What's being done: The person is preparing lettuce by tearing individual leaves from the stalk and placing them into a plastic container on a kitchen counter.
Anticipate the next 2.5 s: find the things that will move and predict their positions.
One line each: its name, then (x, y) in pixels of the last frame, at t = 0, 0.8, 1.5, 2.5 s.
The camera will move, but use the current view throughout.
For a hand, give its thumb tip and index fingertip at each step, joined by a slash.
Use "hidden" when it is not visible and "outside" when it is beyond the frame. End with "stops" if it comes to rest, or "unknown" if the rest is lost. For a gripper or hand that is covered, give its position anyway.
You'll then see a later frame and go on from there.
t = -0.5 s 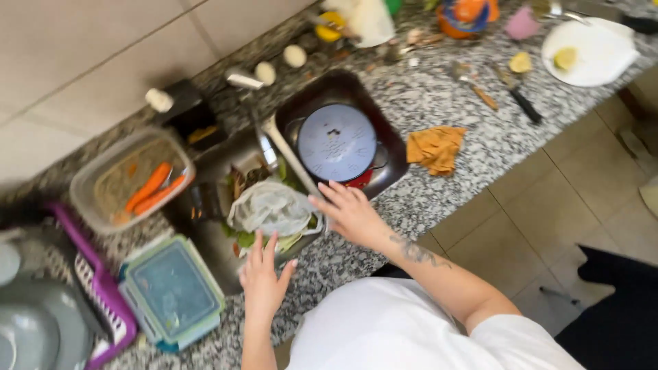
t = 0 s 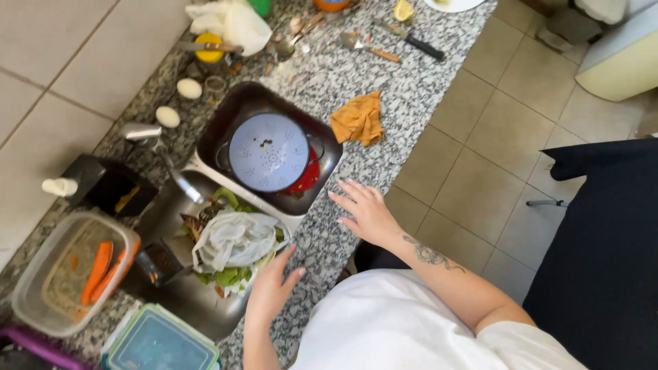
orange cloth: (358, 119) (369, 106) (385, 70) (359, 110)
left hand: (303, 269)/(295, 246) (362, 121)/(354, 94) (390, 92)/(384, 64) (283, 251)/(246, 246)
right hand: (341, 219)/(331, 195) (401, 77)/(393, 64) (401, 81)/(388, 47) (373, 109)/(356, 97)

